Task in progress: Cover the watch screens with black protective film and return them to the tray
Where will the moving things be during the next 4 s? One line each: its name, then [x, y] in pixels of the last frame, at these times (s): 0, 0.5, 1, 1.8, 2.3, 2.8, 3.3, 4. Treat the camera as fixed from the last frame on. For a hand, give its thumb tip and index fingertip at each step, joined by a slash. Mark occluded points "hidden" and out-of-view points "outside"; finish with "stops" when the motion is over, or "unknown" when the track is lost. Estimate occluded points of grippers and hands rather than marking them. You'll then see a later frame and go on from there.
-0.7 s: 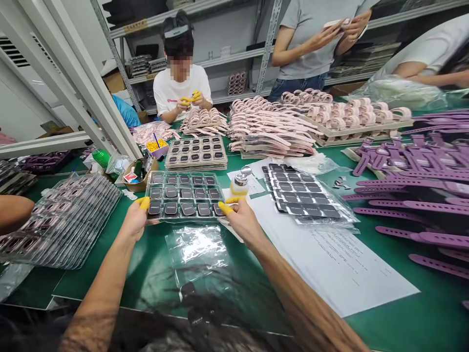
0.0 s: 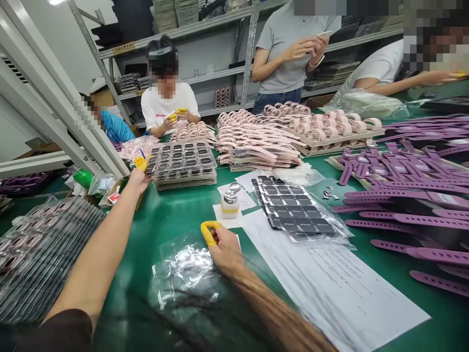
clear tray of black-screened watches: [182, 157] [185, 163] [186, 167] stops
clear tray of pink watches: [33, 230] [33, 230] [33, 230] [25, 260] [21, 262] [142, 216] [178, 213] [181, 210]
square watch body with black film: [157, 150] [164, 155] [164, 161] stops
pink square watch body: hidden hidden hidden hidden hidden [180, 198] [212, 220] [211, 221]
pink square watch body: hidden hidden hidden hidden hidden [161, 211] [195, 222] hidden
left hand: [150, 160]/[153, 164] [161, 166]/[156, 164] [127, 204]/[129, 193] [35, 243]/[38, 236] [58, 227]/[63, 222] [139, 238]/[144, 242] [178, 234]/[178, 241] [207, 223]/[206, 217]
right hand: [206, 230]/[205, 238] [202, 230]/[202, 239] [202, 244]/[208, 250] [203, 251]/[210, 255] [203, 249]/[209, 257] [196, 252]/[194, 252] unknown

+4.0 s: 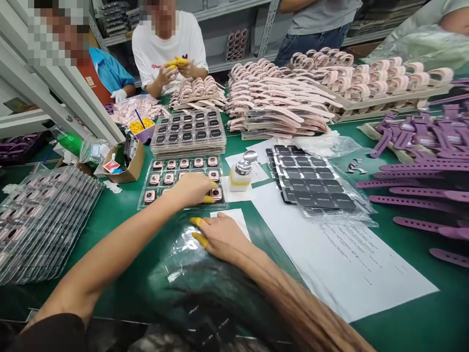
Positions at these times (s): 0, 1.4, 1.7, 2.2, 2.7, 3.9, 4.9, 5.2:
pink square watch body: [215, 194] [193, 210] [196, 207] [193, 214] [197, 216] [208, 219] [204, 217] [203, 217]
small white wiping cloth: [234, 220] [237, 226] [200, 226] [204, 216] [201, 214] [215, 227] stops
black protective film square: [192, 309] [192, 309] [192, 309] [192, 309] [192, 309] [192, 309] [198, 234] [200, 215]
left hand: [211, 196]/[210, 190] [198, 224]/[194, 203] [199, 227]/[196, 208] [194, 219]/[187, 212] [201, 232]/[198, 208] [206, 237]/[207, 213] [200, 232]/[204, 210] [202, 231]/[204, 209]
right hand: [195, 234]/[196, 228] [230, 222]/[232, 219] [203, 227]/[205, 227] [205, 210]/[211, 210] [202, 221]/[198, 213] [212, 233]/[214, 223] [199, 307]/[200, 318] [196, 209]/[209, 207]

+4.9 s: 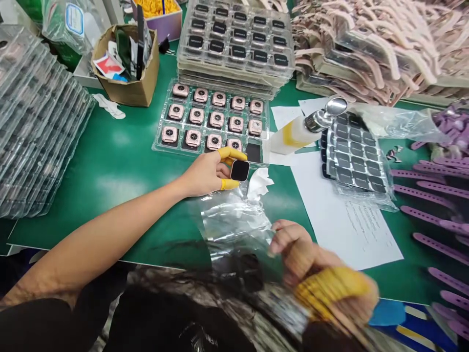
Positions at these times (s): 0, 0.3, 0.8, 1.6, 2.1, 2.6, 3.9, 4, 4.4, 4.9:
pink square watch body: [240, 170] [237, 171] [238, 176] [239, 174] [237, 178] [254, 150] stops
pink square watch body: [234, 146] [234, 146] [234, 146] [234, 146] [234, 146] [234, 146] [239, 157] [242, 171] [238, 172] [223, 161]
black protective film square: [241, 187] [248, 167] [242, 172] [240, 174] [238, 176] [255, 150] stops
left hand: [236, 186]/[243, 162] [239, 186]/[242, 161] [241, 187]/[242, 165] [241, 188]/[241, 166] [251, 175]/[240, 168] [244, 210]/[255, 207] [251, 153]/[239, 150] [246, 169]/[232, 166] [249, 170]/[231, 173] [238, 168]/[223, 151]
right hand: [274, 272]/[262, 279] [257, 158]/[257, 160] [248, 165]/[251, 167] [246, 165]/[251, 165] [252, 159]/[238, 169] [262, 145]/[255, 143] [263, 171]/[266, 156] [246, 180]/[254, 161] [254, 175]/[260, 173] [252, 184]/[253, 184]

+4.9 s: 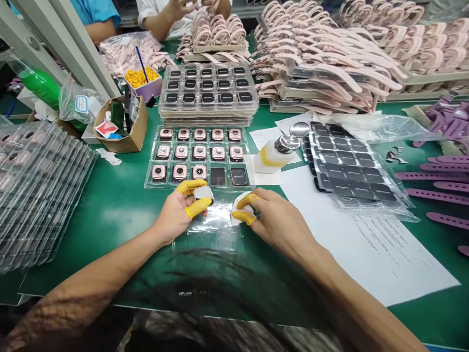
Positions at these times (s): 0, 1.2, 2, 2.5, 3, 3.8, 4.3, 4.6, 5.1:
pink square watch body: [204, 195] [210, 210] [211, 208] [210, 210] [209, 209] [211, 208] [209, 209] [200, 193] [219, 175]
small white wiping cloth: [242, 206] [221, 204] [229, 199] stops
black protective film square: [205, 292] [205, 292] [205, 292] [206, 283] [208, 252] [212, 207] [211, 209] [201, 194] [218, 175]
left hand: [214, 202]/[203, 186] [217, 223]/[214, 200] [215, 221]/[213, 198] [216, 224]/[213, 199] [217, 225]/[215, 200] [215, 223]/[218, 200] [216, 224]/[218, 203] [211, 211]/[204, 185] [220, 180]/[215, 169]
right hand: [243, 210]/[243, 210] [214, 205]/[215, 205] [227, 251]/[224, 231] [216, 274]/[208, 265] [237, 315]/[229, 319] [211, 209]/[221, 200] [211, 206]/[221, 201] [216, 205]/[219, 198] [197, 226]/[201, 218]

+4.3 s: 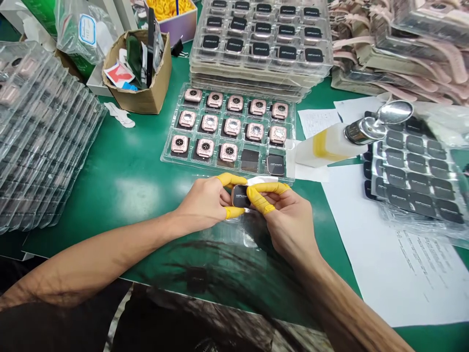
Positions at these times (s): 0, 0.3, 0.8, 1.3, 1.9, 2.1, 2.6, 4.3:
pink square watch body: [240, 197] [238, 177] [254, 156] stops
pink square watch body: [229, 153] [229, 153] [229, 150] [229, 148] [254, 131] [264, 185] [251, 178] hidden
black protective film square: [241, 197] [237, 177] [253, 156] stops
left hand: [241, 214]/[245, 190] [245, 201]/[236, 167] [252, 163]/[247, 148] [250, 124]/[241, 122] [265, 142]/[257, 135] [290, 190]/[260, 169] [268, 208]/[251, 169] unknown
right hand: [244, 194]/[252, 188] [250, 193]/[252, 186] [217, 212]/[222, 203] [219, 225]/[222, 213] [262, 199]/[254, 185] [293, 191]/[294, 177] [311, 192]/[306, 199] unknown

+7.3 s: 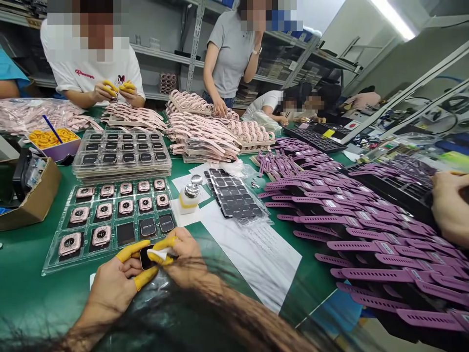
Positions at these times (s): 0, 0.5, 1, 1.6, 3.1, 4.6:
small white wiping cloth: [160, 254] hidden hidden [172, 241] [172, 237] hidden
black protective film square: hidden hidden hidden outside hidden [149, 263]
left hand: [154, 268]/[149, 254] [154, 266]/[147, 255] [151, 272]/[147, 256] [160, 271]/[153, 246] [159, 274]/[155, 245] [157, 276]/[158, 248]

